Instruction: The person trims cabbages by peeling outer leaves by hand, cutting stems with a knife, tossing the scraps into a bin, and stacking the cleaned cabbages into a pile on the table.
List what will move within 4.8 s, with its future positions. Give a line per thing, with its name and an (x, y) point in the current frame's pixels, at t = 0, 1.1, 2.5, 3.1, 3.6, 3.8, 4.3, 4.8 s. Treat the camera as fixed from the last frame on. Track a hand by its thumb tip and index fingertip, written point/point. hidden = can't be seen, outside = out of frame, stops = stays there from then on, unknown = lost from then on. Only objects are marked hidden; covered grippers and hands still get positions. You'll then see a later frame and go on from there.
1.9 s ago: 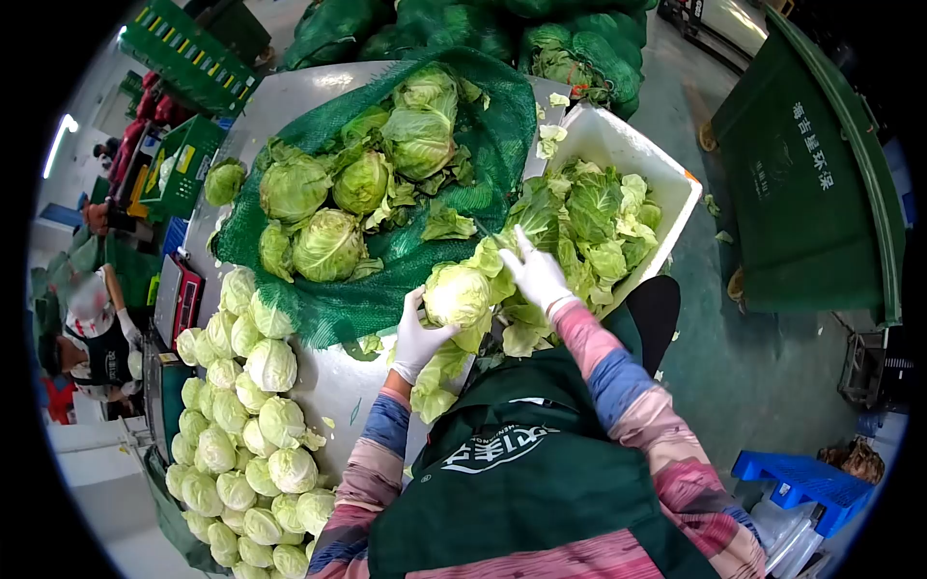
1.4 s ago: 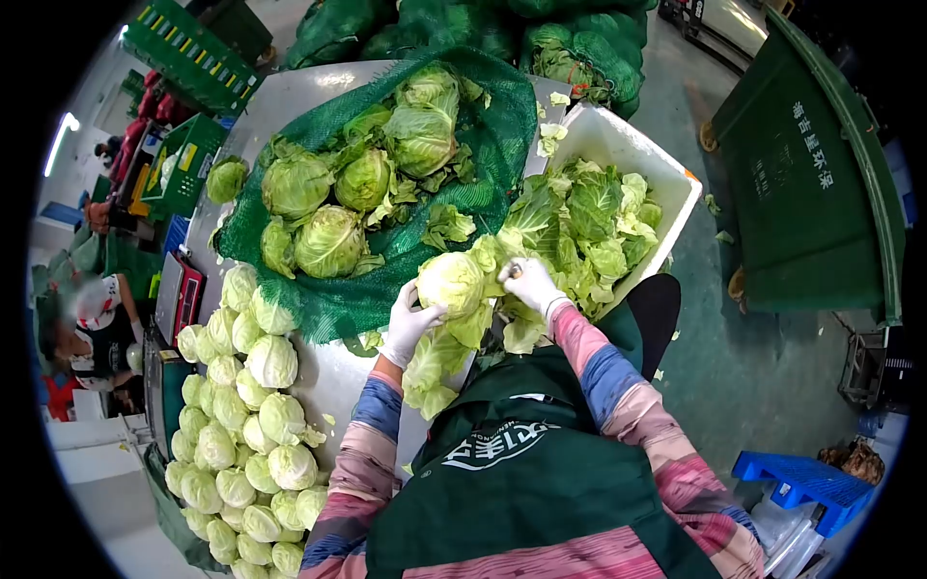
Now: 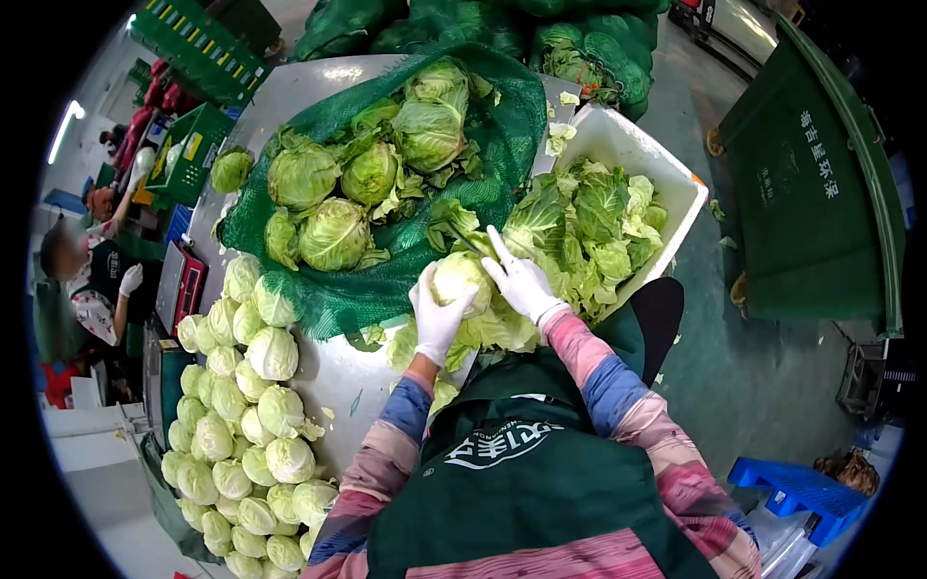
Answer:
pale green cabbage: (461, 284) (461, 288) (411, 277) (408, 285) (299, 355) (305, 377) (339, 362) (346, 361)
trimming knife: (481, 249) (468, 246) (475, 190) (479, 310) (462, 230) (345, 324) (324, 346) (378, 222)
left hand: (477, 294)/(432, 263) (467, 315)/(432, 270) (364, 284)/(408, 253) (353, 290)/(409, 259) (281, 361)/(308, 324) (307, 384)/(323, 348) (290, 372)/(323, 332) (295, 370)/(329, 333)
right hand: (487, 262)/(494, 227) (460, 282)/(478, 243) (497, 235)/(503, 227) (447, 278)/(446, 256) (464, 270)/(465, 249) (337, 347)/(321, 303) (346, 369)/(325, 312) (389, 263)/(387, 238)

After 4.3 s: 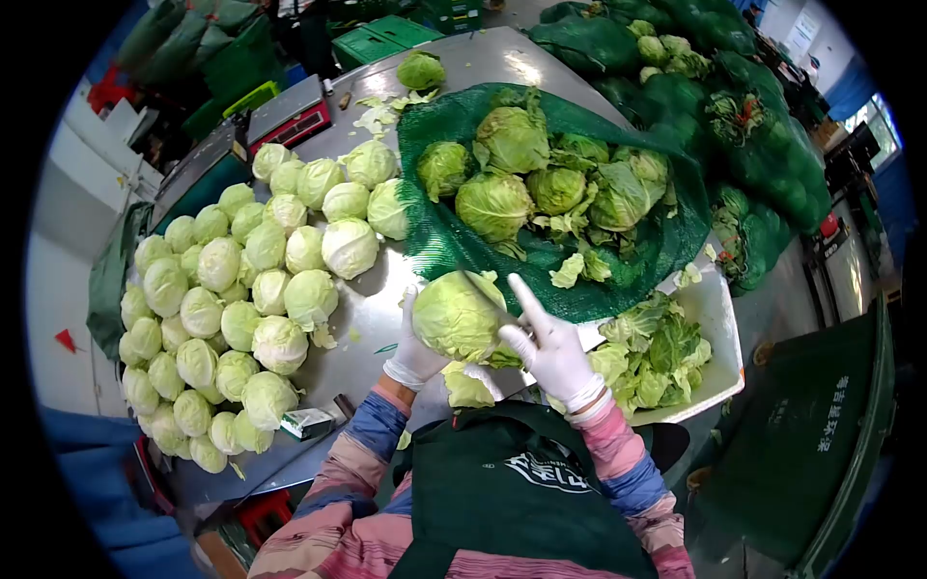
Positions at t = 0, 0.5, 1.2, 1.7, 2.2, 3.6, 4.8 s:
pale green cabbage: (459, 316) (462, 319) (470, 303) (483, 301) (494, 321) hidden hidden
leafy green cabbage: (513, 139) (513, 139) (513, 139) (513, 139) (513, 139) (513, 139) (589, 340)
trimming knife: (492, 301) (604, 249) (599, 273) (607, 265) (614, 263) hidden hidden
left hand: (406, 288)/(462, 280) (408, 289)/(463, 285) (415, 280)/(471, 274) (437, 281)/(493, 276) (460, 295)/(520, 302) (481, 130)/(450, 136) (596, 359)/(602, 298)
right hand: (499, 334)/(517, 276) (595, 285)/(592, 263) (586, 303)/(592, 269) (593, 305)/(602, 276) (606, 271)/(608, 260) (542, 384)/(548, 361) (610, 326)/(630, 322)

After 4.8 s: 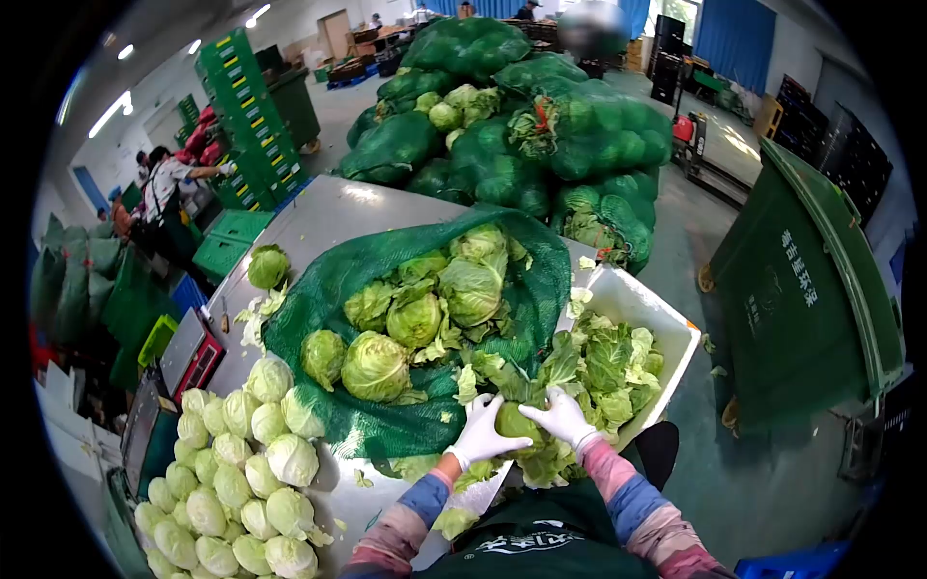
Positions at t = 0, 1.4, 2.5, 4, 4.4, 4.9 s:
left hand: (528, 442)/(501, 391) (515, 453)/(480, 409) (508, 447)/(471, 420) (497, 443)/(473, 401) (497, 433)/(478, 405) (507, 424)/(484, 403)
right hand: (520, 411)/(539, 390) (540, 446)/(548, 439) (535, 432)/(537, 409) (524, 411)/(526, 381) (516, 420)/(519, 390) (525, 397)/(527, 386)

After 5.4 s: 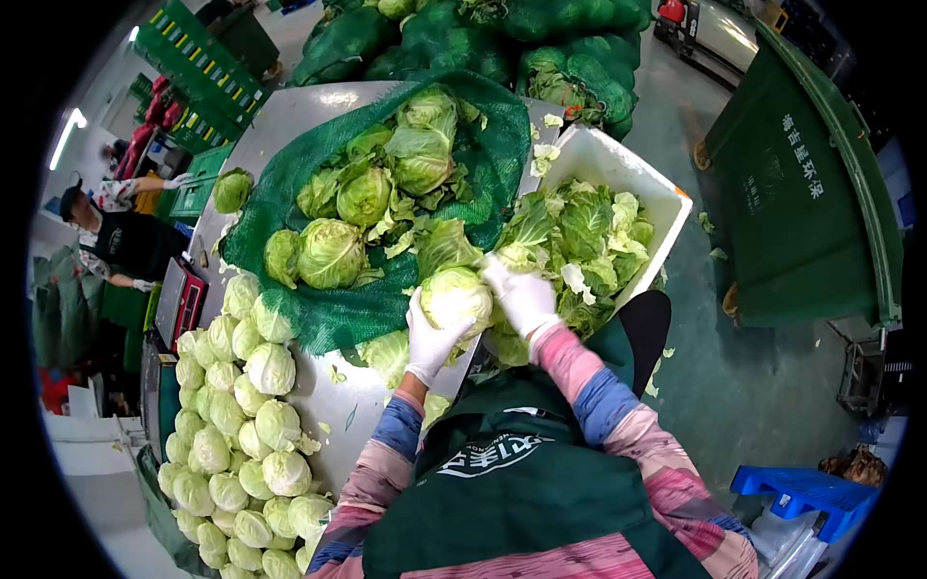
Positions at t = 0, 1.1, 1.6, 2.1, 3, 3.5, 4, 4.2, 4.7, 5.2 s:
trimming knife: hidden (494, 237) (504, 267) (516, 264) (465, 271) (492, 266) (514, 261) (522, 260) (470, 246) (498, 240)
left hand: (468, 320)/(416, 291) (461, 327)/(425, 287) (450, 323)/(419, 291) (442, 324)/(415, 293) (484, 299)/(423, 267) (487, 310)/(431, 269) (467, 306)/(429, 269) (459, 308)/(427, 273) (490, 307)/(431, 278) (478, 312)/(430, 272)
right hand: (494, 272)/(498, 257) (498, 251)/(513, 231) (497, 279)/(511, 274) (514, 283)/(525, 280) (475, 286)/(488, 247) (495, 244)/(511, 254) (479, 279)/(490, 263) (520, 278)/(525, 272) (469, 275)/(485, 263) (502, 265)/(517, 237)

